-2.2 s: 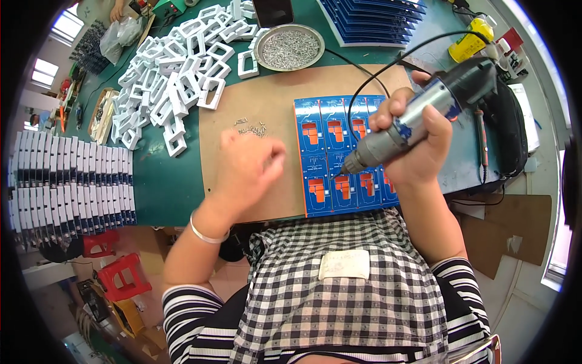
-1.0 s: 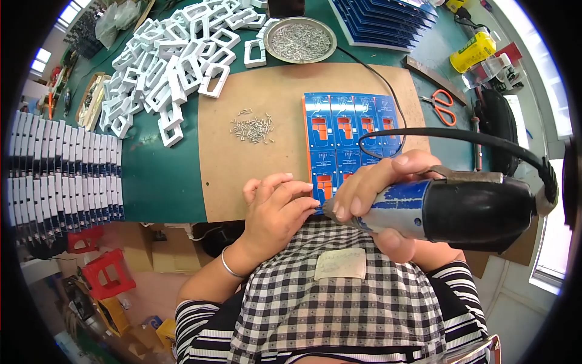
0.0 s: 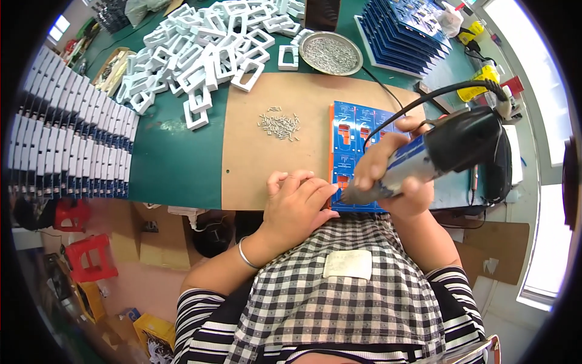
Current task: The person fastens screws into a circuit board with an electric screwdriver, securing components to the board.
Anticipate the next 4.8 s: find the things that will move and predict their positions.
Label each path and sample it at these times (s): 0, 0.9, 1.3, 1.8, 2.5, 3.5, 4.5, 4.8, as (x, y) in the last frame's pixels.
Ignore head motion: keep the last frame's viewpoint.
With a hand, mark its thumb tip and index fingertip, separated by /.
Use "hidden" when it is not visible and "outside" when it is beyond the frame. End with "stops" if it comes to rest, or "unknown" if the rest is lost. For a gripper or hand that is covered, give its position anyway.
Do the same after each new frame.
grey and black electric screwdriver: (423, 159) (473, 192) (465, 187) (469, 195) (464, 208) (452, 155) (459, 166) (468, 170)
left hand: (333, 215)/(332, 189) (295, 146)/(299, 148) (329, 201)/(337, 199) (335, 201)/(341, 199) (338, 218)/(351, 183) (307, 151)/(303, 142) (294, 141)/(294, 136) (343, 199)/(349, 196)
right hand: (411, 183)/(394, 116) (477, 207)/(471, 147) (467, 196)/(458, 147) (461, 208)/(458, 150) (401, 218)/(435, 167) (459, 159)/(447, 116) (466, 170)/(448, 131) (470, 175)/(458, 132)

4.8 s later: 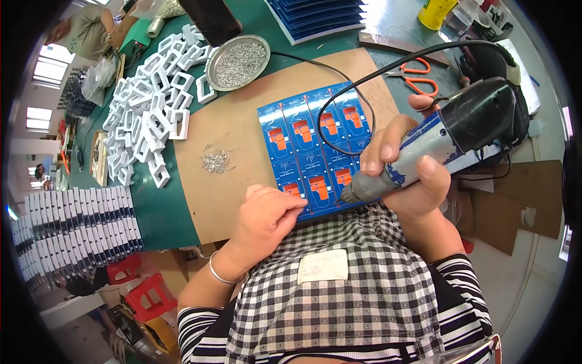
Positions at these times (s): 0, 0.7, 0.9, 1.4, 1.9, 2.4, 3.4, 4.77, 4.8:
grey and black electric screwdriver: (431, 146) (429, 173) (425, 183) (385, 219) (355, 212) (413, 128) (455, 152) (448, 184) (445, 184)
left hand: (299, 211)/(302, 207) (309, 212)/(310, 206) (312, 210)/(311, 204) (320, 213)/(317, 206) (328, 219)/(320, 205) (324, 215)/(317, 207) (281, 176)/(285, 171) (323, 204)/(328, 198) (323, 203)/(328, 197)
right hand: (430, 158)/(405, 88) (395, 215)/(391, 109) (366, 232)/(377, 123) (315, 246)/(320, 179) (305, 246)/(321, 170) (419, 130)/(391, 69) (467, 168)/(447, 90) (392, 226)/(409, 127) (390, 228)/(408, 128)

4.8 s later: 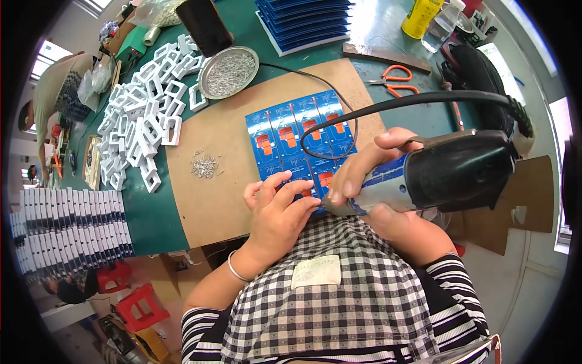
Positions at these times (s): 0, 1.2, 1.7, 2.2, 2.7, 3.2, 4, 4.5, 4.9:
grey and black electric screwdriver: (418, 177) (399, 148) (432, 162) (450, 168) (450, 163) (446, 189) (409, 224) (401, 173) (434, 144)
left hand: (307, 208)/(312, 202) (301, 208)/(298, 194) (217, 162)/(216, 165) (243, 176)/(246, 176) (311, 209)/(316, 204) (311, 208)/(315, 205) (315, 223)/(314, 191) (219, 181)/(220, 176) (226, 171)/(228, 173)
right hand: (366, 223)/(379, 128) (403, 154)/(383, 88) (419, 192)/(413, 100) (434, 193)/(432, 113) (425, 190)/(420, 113) (388, 227)/(406, 133) (329, 235)/(340, 168) (366, 214)/(358, 126) (438, 152)/(423, 98)

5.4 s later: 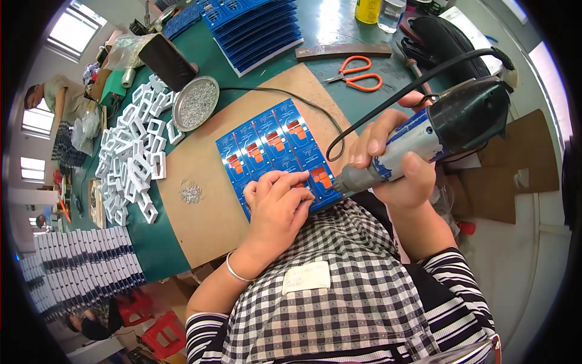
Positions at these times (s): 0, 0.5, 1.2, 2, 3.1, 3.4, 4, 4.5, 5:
grey and black electric screwdriver: (423, 136) (420, 154) (409, 163) (379, 144) (374, 88) (362, 87) (339, 73) (369, 71) (307, 50)
left hand: (306, 203)/(307, 197) (307, 205)/(310, 199) (309, 206)/(310, 198) (316, 213)/(307, 179) (218, 235)/(212, 231) (204, 206)/(195, 195) (197, 207)/(195, 202) (197, 205)/(196, 199) (223, 173)/(221, 167)
right hand: (412, 157)/(398, 86) (378, 184)/(375, 103) (339, 201)/(334, 133) (318, 184)/(330, 115) (377, 55)/(362, 56) (366, 52)/(353, 54) (342, 40)/(333, 41) (376, 43)/(368, 42) (299, 30)/(298, 26)

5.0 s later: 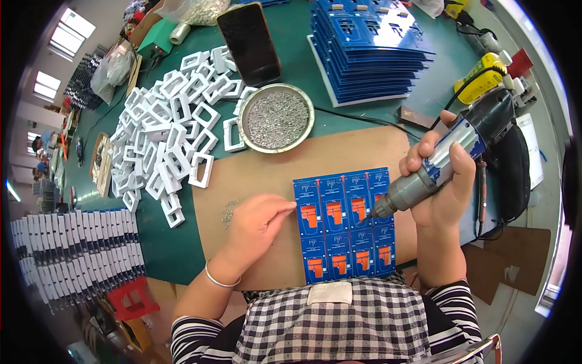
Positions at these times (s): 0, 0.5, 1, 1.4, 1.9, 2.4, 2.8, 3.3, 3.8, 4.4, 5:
grey and black electric screwdriver: (446, 157) (405, 149) (408, 150) (402, 154) (398, 158) (409, 154) (407, 150) (376, 149) (354, 166) (367, 164) (346, 164)
left hand: (286, 212)/(288, 207) (289, 210)/(291, 205) (295, 209)/(295, 203) (298, 207)/(297, 202) (302, 207)/(301, 206) (290, 207)/(290, 202) (292, 208)/(293, 201) (302, 206)/(298, 200) (305, 207)/(302, 200) unknown
right hand: (459, 143)/(442, 113) (402, 144)/(391, 108) (400, 146)/(390, 110) (377, 168)/(381, 111) (371, 174)/(382, 115) (375, 171)/(387, 110) (376, 169)/(386, 108) (334, 173)/(354, 107) (307, 191)/(326, 130) (309, 192)/(332, 118) (278, 205)/(277, 156)

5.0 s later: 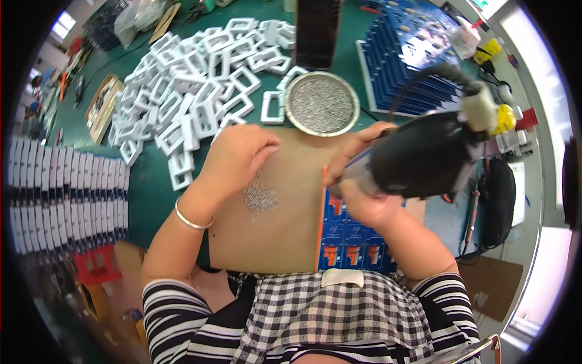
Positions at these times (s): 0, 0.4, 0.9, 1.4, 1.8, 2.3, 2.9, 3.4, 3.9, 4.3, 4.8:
grey and black electric screwdriver: (405, 159) (424, 154) (462, 183) (469, 181) (470, 182) (454, 180) (437, 183) (430, 142) (458, 180) (484, 185) (469, 181)
left hand: (272, 150)/(273, 146) (255, 173)/(259, 170) (252, 171)/(254, 167) (330, 195)/(334, 188) (332, 196)/(338, 190) (336, 194)/(338, 186) (334, 194)/(337, 187) (253, 149)/(252, 145) (250, 175)/(253, 175) (297, 181)/(301, 179) (336, 195)/(343, 188)
right hand: (325, 184)/(347, 137) (414, 153)/(420, 110) (449, 190)/(459, 141) (461, 184)/(465, 141) (447, 187)/(459, 143) (391, 189)/(424, 135) (367, 215)/(399, 126) (422, 150)/(418, 108) (444, 188)/(451, 140) (477, 189)/(488, 151) (454, 187)/(453, 145)

